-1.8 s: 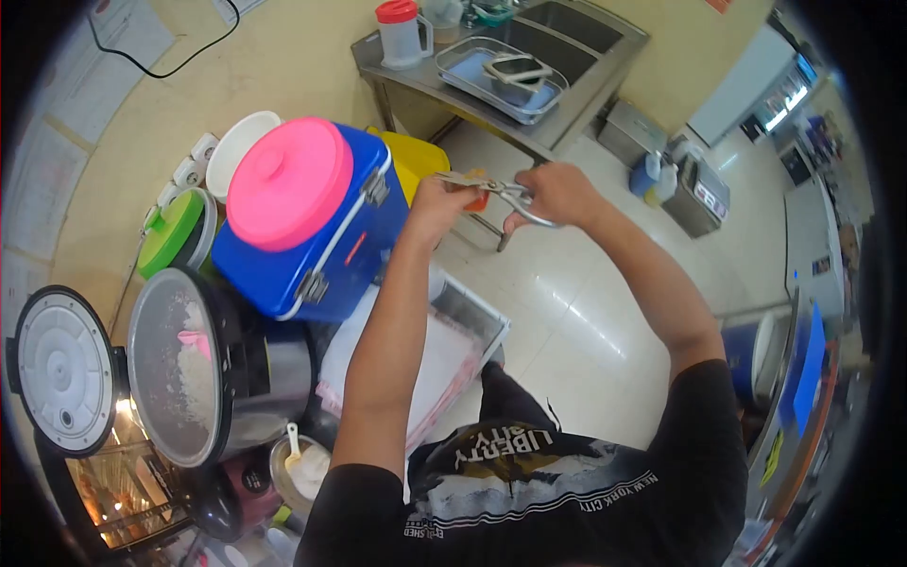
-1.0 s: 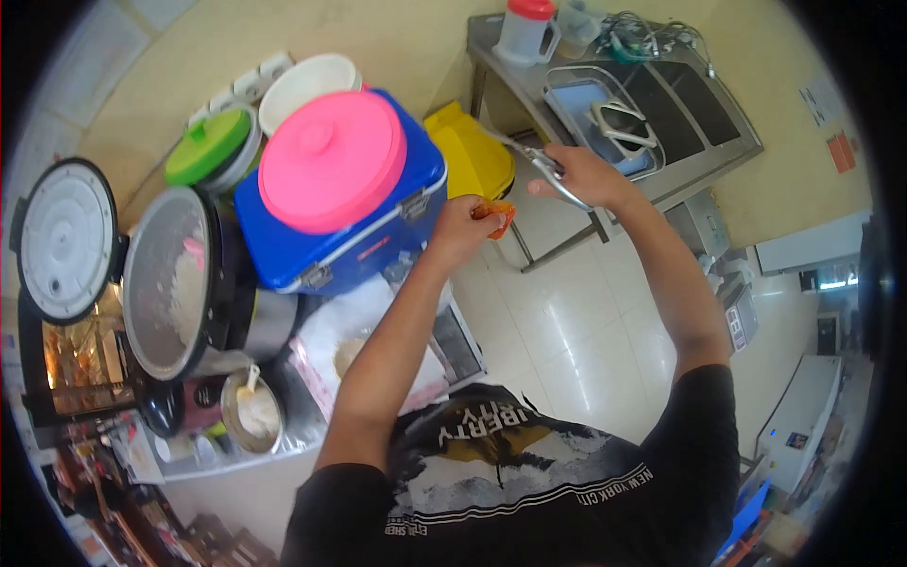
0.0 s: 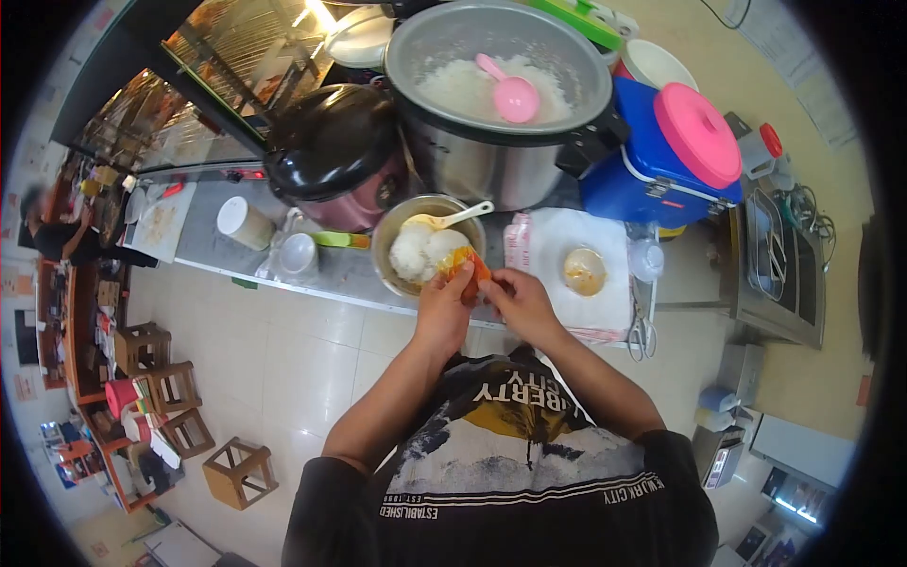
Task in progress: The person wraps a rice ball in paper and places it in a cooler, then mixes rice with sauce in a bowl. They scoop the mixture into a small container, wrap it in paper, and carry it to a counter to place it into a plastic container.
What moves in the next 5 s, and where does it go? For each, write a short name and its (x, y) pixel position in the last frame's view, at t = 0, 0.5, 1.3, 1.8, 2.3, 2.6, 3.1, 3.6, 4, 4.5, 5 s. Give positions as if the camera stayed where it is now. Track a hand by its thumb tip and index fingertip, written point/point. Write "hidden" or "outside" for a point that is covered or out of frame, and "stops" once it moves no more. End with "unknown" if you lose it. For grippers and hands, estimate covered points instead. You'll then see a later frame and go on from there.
orange sauce packet: (465, 264) (434, 250) (425, 257) (426, 256) (435, 257) (508, 260) (693, 257) (671, 249) hidden hidden hidden
metal mixing bowl with rice: (428, 247) (428, 247) (428, 247) (428, 247) (428, 247) (428, 247) (428, 247) (428, 247) (428, 247) (428, 247) (416, 268)
cream plastic rice paddle: (439, 221) (439, 221) (439, 221) (439, 221) (439, 221) (439, 221) (439, 221) (439, 221) (439, 221) (439, 221) (443, 239)
yellow trash bin lid: (688, 208) (688, 208) (688, 208) (688, 208) (688, 208) (688, 208) (688, 208) (655, 189) (654, 192) hidden hidden
left hand: (468, 268)/(472, 261) (443, 261)/(448, 261) (433, 268)/(442, 276) (439, 268)/(450, 280) (445, 269)/(462, 281) (484, 294)/(493, 307) (513, 363)/(503, 374) (517, 383)/(509, 399) (511, 436)/(493, 441) (419, 317)/(427, 323) (387, 296)/(382, 300)
right hand: (483, 290)/(484, 285) (446, 261)/(448, 258) (425, 264)/(424, 278) (429, 265)/(426, 279) (444, 265)/(446, 283) (520, 272)/(519, 273) (690, 257)/(686, 254) (670, 243)/(665, 242) (656, 248)/(649, 256) (571, 268)/(566, 249) (473, 254)/(471, 247)

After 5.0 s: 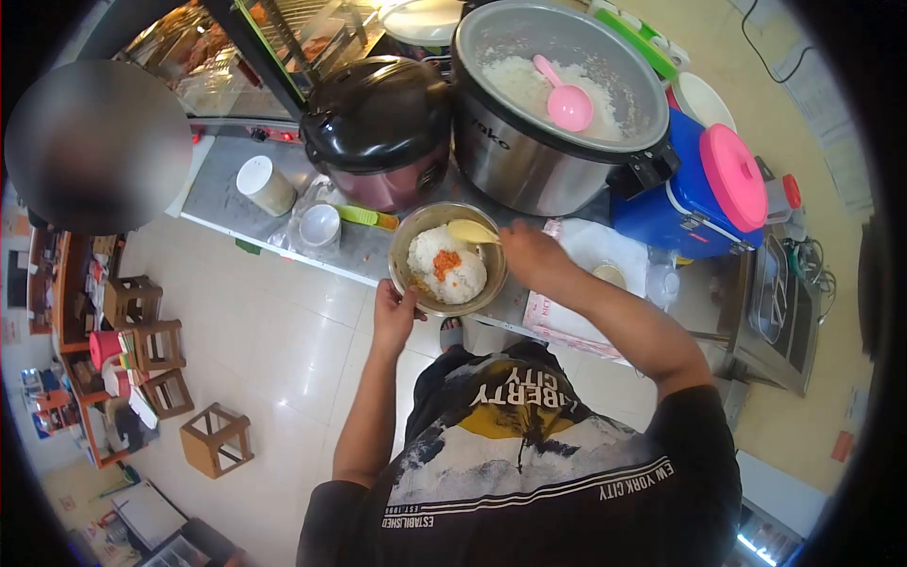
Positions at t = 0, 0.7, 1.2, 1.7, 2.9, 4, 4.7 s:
cream plastic rice paddle: (479, 234) (449, 251) (455, 274) (466, 216) (462, 256) (470, 275) (463, 281)
left hand: (415, 284)/(408, 287) (404, 251)/(402, 255) (406, 247)/(405, 248) (407, 242)/(405, 241) (405, 245)/(405, 247) (403, 242)/(404, 240) (413, 266)/(413, 265)
right hand: (511, 255)/(508, 247) (479, 256)/(482, 256) (485, 284)/(490, 283) (485, 220)/(485, 223) (494, 265)/(495, 265) (499, 287)/(501, 284) (497, 295)/(501, 297)

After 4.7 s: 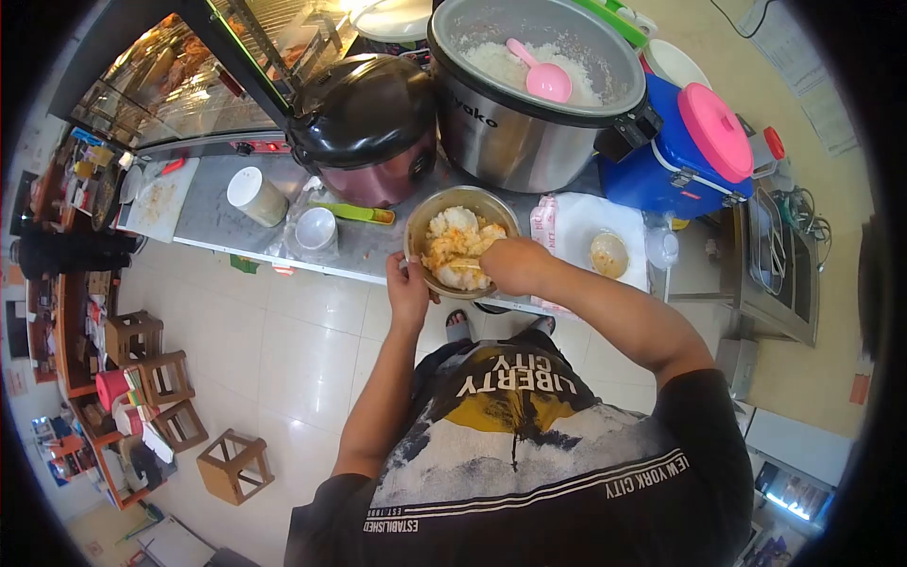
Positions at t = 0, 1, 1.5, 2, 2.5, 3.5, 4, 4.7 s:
cream plastic rice paddle: (466, 264) (474, 267) (468, 237) (482, 268) (475, 272) (501, 272) (473, 260) (498, 262)
left hand: (415, 255)/(414, 254) (441, 271)/(434, 268) (424, 261)/(421, 254) (422, 260)/(418, 254) (425, 255)/(424, 247) (414, 238)/(414, 234) (423, 243)/(425, 240) (422, 237)/(423, 234)
right hand: (503, 272)/(507, 275) (502, 292)/(502, 289) (500, 243)/(490, 240) (514, 290)/(519, 288) (512, 273)/(516, 273) (534, 286)/(532, 280) (513, 264)/(514, 264) (524, 266)/(521, 260)

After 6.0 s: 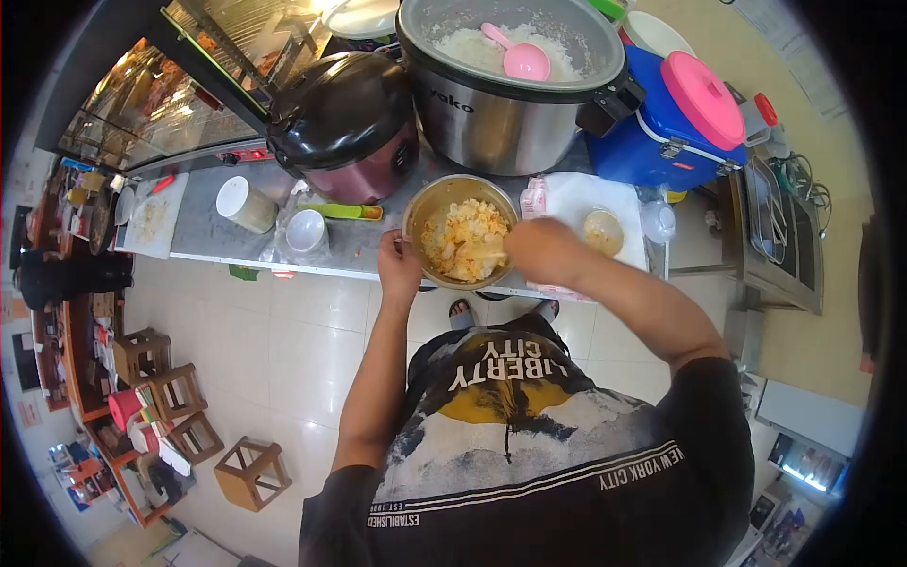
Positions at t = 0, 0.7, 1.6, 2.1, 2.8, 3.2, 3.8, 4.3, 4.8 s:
metal mixing bowl with rice: (462, 232) (461, 233) (449, 234) (450, 230) (443, 226) (445, 226) (445, 233) (443, 246) (437, 242)
cream plastic rice paddle: (485, 249) (464, 261) (455, 253) (476, 249) (432, 242) (458, 234) (421, 203) (439, 218) (459, 262)
left hand: (406, 237)/(407, 235) (414, 249)/(409, 245) (404, 250)/(400, 245) (412, 258)/(408, 251) (399, 252)/(394, 247) (407, 257)/(401, 252) (391, 235)/(392, 224) (386, 224)/(389, 217) (377, 229)/(378, 219)
right hand: (519, 256)/(522, 256) (498, 262)/(499, 263) (488, 263)/(481, 253) (501, 260)/(503, 258) (472, 257)/(460, 242) (494, 248)/(497, 249) (448, 202)/(444, 200) (478, 214)/(477, 211) (493, 286)/(499, 287)

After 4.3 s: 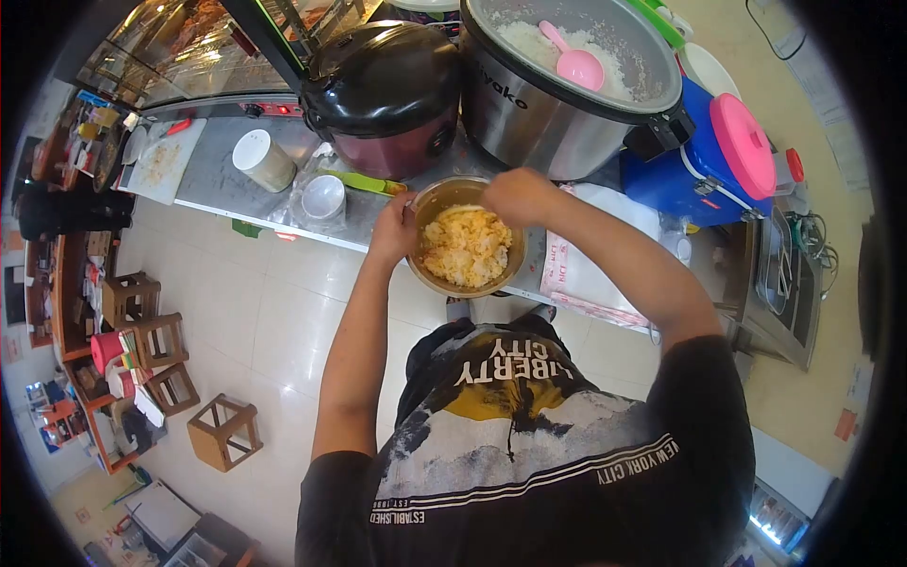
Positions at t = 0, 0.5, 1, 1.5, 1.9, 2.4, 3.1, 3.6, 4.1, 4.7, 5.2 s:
cream plastic rice paddle: (468, 208) (484, 258) (454, 265) (483, 228) (473, 205) (499, 242) (481, 189) (483, 226) (487, 229) (476, 254) (491, 230)
left hand: (411, 204)/(414, 197) (401, 208)/(403, 198) (398, 216)/(402, 205) (403, 224)/(402, 218) (416, 242)/(413, 238) (411, 240)/(409, 234) (413, 217)/(416, 212) (411, 220)/(415, 214) (407, 224)/(411, 220) (407, 225)/(409, 221) (415, 235)/(416, 229)
right hand: (508, 212)/(506, 209) (515, 289)/(519, 290) (495, 268)/(495, 269) (517, 251)/(522, 255) (505, 221)/(505, 224) (542, 265)/(543, 264) (512, 200)/(515, 202) (527, 240)/(523, 239) (527, 240)/(528, 241) (517, 268)/(513, 264) (521, 247)/(523, 249)

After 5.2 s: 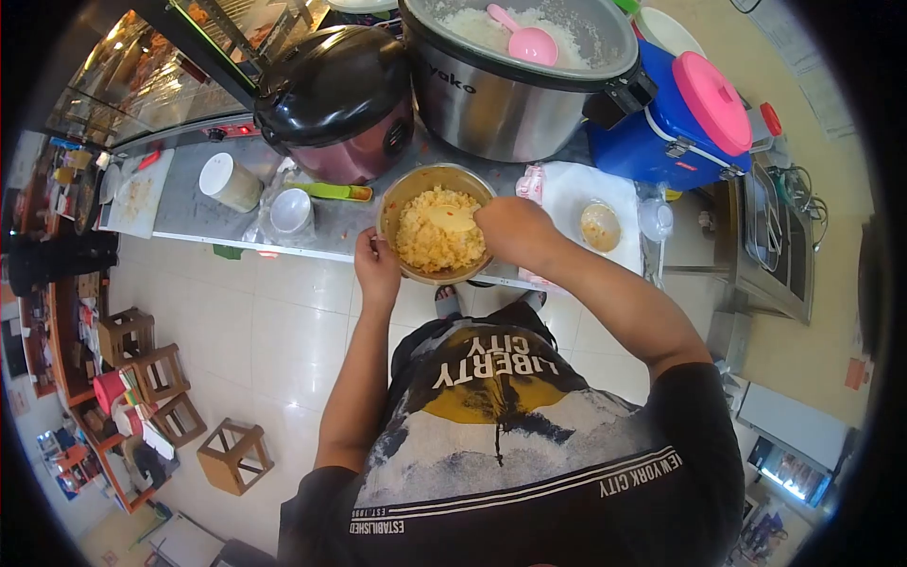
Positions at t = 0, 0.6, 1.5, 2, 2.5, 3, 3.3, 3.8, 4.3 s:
metal mixing bowl with rice: (438, 224) (447, 229) (447, 222) (449, 218) (444, 205) stops
cream plastic rice paddle: (456, 221) (451, 186) (460, 244) (491, 185) (440, 235) (445, 214) (440, 211) (426, 226) (447, 219)
left hand: (382, 236)/(384, 230) (388, 238)/(389, 232) (391, 242)/(386, 238) (416, 257)/(404, 243) (411, 245)/(400, 231) (412, 242)/(402, 226) (401, 239)/(396, 223) (390, 227)/(395, 210) (391, 229)/(389, 214)
right hand: (489, 234)/(493, 236) (488, 200)/(486, 202) (495, 268)/(496, 268) (513, 221)/(515, 224) (481, 251)/(473, 239) (475, 214)/(476, 215) (466, 211)/(468, 212) (468, 219)/(463, 217) (491, 231)/(488, 228)

